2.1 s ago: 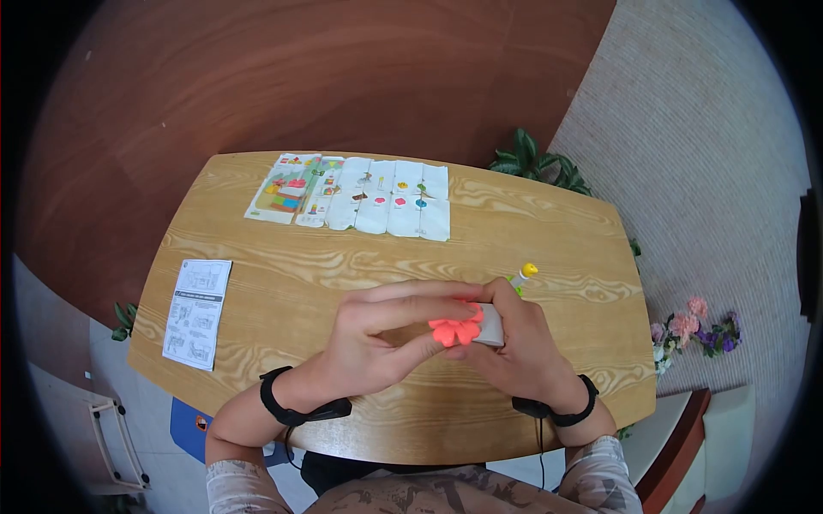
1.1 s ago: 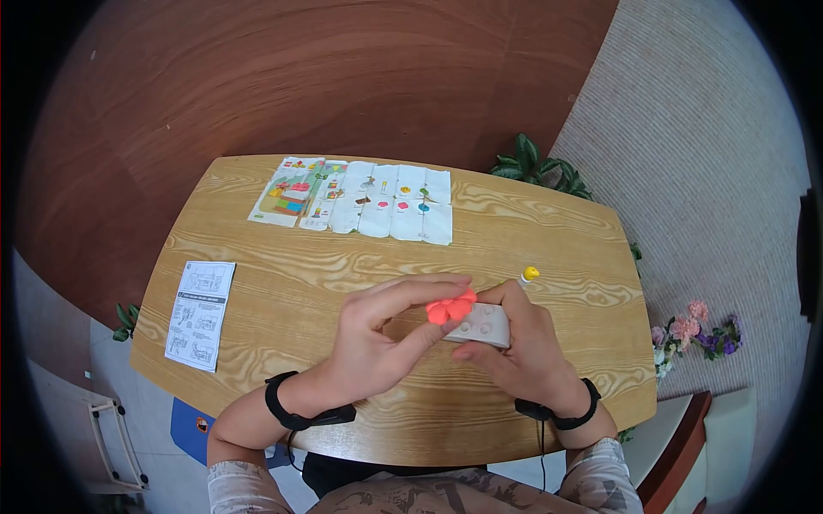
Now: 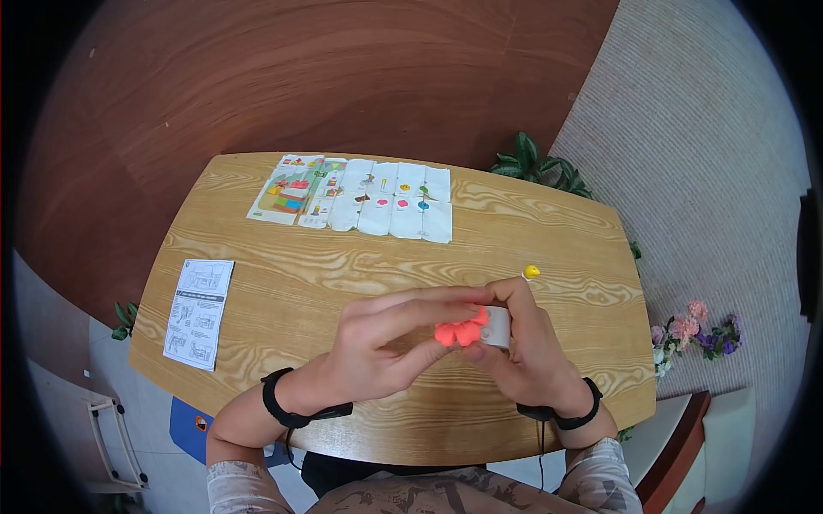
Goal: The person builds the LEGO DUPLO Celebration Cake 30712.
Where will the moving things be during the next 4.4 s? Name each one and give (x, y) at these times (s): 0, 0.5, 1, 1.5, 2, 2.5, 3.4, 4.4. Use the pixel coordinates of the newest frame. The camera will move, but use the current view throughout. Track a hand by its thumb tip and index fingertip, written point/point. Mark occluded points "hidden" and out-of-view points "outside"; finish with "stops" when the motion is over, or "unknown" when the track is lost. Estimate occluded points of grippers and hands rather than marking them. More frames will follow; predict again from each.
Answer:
coral pink DUPLO flower: (460, 329) (459, 330) (458, 331) (457, 339) (460, 349) stops
white curved DUPLO brick: (489, 328) (488, 332) (488, 335) (486, 342) (487, 352) stops
left hand: (458, 341)/(465, 315) (458, 343)/(466, 316) (457, 343)/(466, 319) (460, 348)/(470, 328) (457, 356)/(472, 335) (464, 355)/(464, 339) (468, 360)/(469, 347) (461, 362)/(464, 348)
right hand: (451, 353)/(477, 299) (450, 358)/(480, 303) (450, 363)/(481, 307) (441, 366)/(479, 310) (439, 379)/(476, 321) (438, 377)/(474, 318) (452, 375)/(477, 316) (455, 373)/(478, 325)

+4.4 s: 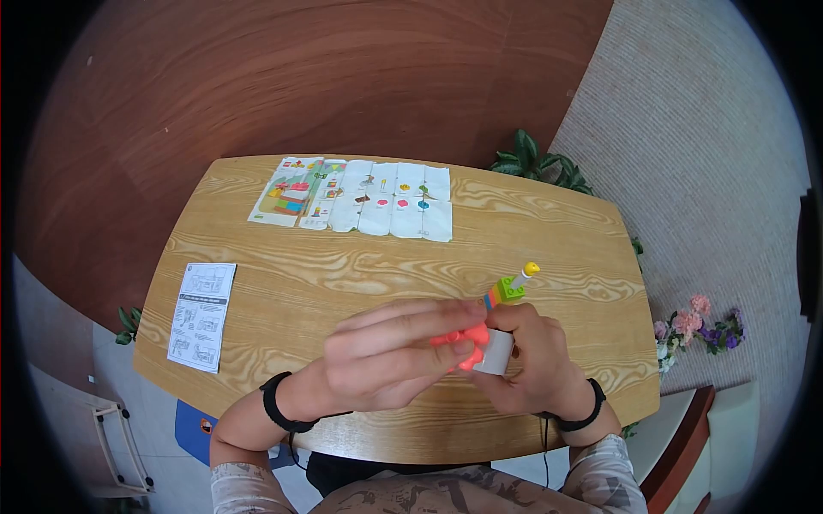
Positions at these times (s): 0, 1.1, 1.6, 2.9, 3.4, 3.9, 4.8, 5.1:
coral pink DUPLO flower: (464, 344) (466, 361) (463, 361) (461, 361) (459, 353) (471, 338) (468, 350) (468, 348)
left hand: (460, 359)/(462, 345) (458, 368)/(463, 362) (453, 365)/(451, 360) (454, 372)/(449, 370) (448, 361)/(444, 352) (467, 379)/(452, 348) (459, 375)/(459, 340) (460, 374)/(463, 337)
right hand: (456, 371)/(477, 322) (442, 386)/(469, 332) (446, 386)/(473, 330) (453, 382)/(476, 327) (448, 382)/(472, 326) (460, 371)/(483, 316) stops

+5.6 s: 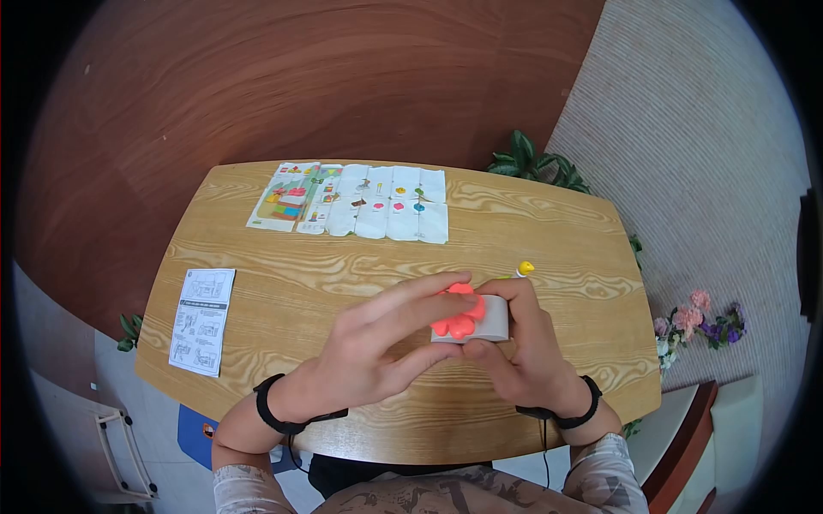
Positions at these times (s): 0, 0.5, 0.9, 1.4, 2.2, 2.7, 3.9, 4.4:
coral pink DUPLO flower: (458, 312) (414, 270) (413, 301) (412, 309) stops
white curved DUPLO brick: (478, 321) (422, 279) (417, 311) stops
multicolored DUPLO tower with candle: (498, 292) (498, 292) (498, 292) (483, 297) (451, 306) (451, 306) (452, 307) (458, 302)
left hand: (452, 354)/(460, 304) (407, 294)/(426, 248) (402, 316)/(420, 291) (403, 324)/(419, 301) (414, 331)/(420, 301) (397, 338)/(408, 293) (414, 335)/(423, 294) (415, 332)/(421, 297)
right hand: (456, 346)/(475, 293) (501, 275)/(555, 204) (482, 302)/(516, 230) (464, 313)/(477, 257) (447, 330)/(451, 267) (470, 334)/(467, 295) (470, 319)/(474, 286) (477, 308)/(471, 288)

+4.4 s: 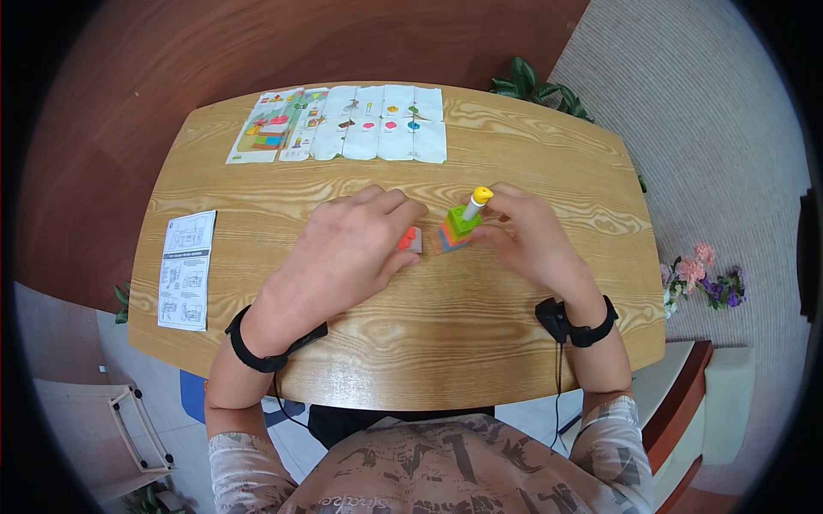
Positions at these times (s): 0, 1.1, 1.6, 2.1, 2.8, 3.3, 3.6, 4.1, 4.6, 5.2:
left hand: (411, 261)/(417, 219) (412, 261)/(416, 223) (411, 263)/(417, 224) (405, 257)/(408, 219) (441, 333)/(416, 318) (456, 477)/(430, 452) (458, 469)/(432, 449) (444, 470)/(418, 460) (441, 461)/(407, 452) (435, 461)/(399, 442)
right hand: (481, 234)/(475, 210) (479, 224)/(499, 214) (487, 222)/(479, 207) (486, 232)/(480, 195) (492, 322)/(496, 300) (467, 478)/(480, 443) (465, 477)/(478, 432) (489, 488)/(504, 423) (477, 473)/(496, 423) (471, 477)/(491, 421)

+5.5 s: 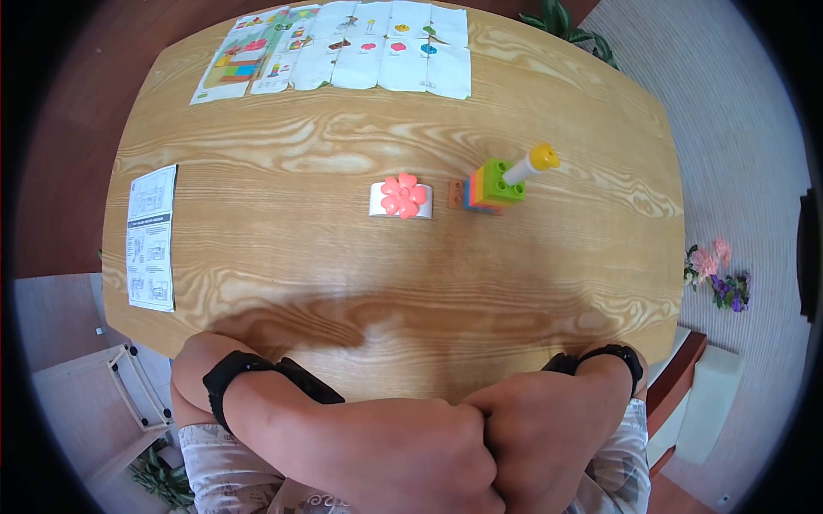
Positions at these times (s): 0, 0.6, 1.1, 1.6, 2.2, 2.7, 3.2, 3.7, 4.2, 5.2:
left hand: outside/(405, 504) (460, 492)/(423, 480) (441, 512)/(412, 492) (447, 507)/(413, 488) outside/(422, 486) outside outside outside outside (493, 499)/(474, 462)
right hand: (472, 490)/(494, 466) (496, 480)/(500, 462) outside/(490, 474) (484, 483)/(503, 455) outside/(494, 489) outside/(470, 473) (509, 496)/(457, 438) (494, 487)/(453, 424) (484, 481)/(456, 412) (475, 492)/(475, 423)

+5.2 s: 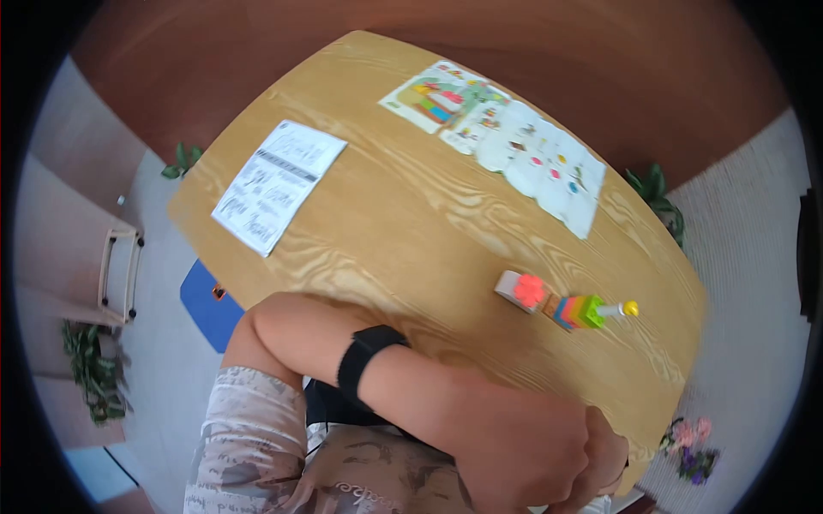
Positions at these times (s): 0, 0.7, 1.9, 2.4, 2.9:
left hand: (535, 507)/(528, 478) (469, 491)/(464, 455) (317, 404)/(319, 394) (305, 412)/(309, 404) (300, 403)/(306, 397)
right hand: (499, 513)/(521, 459) (494, 483)/(523, 466) (476, 435)/(494, 418) stops

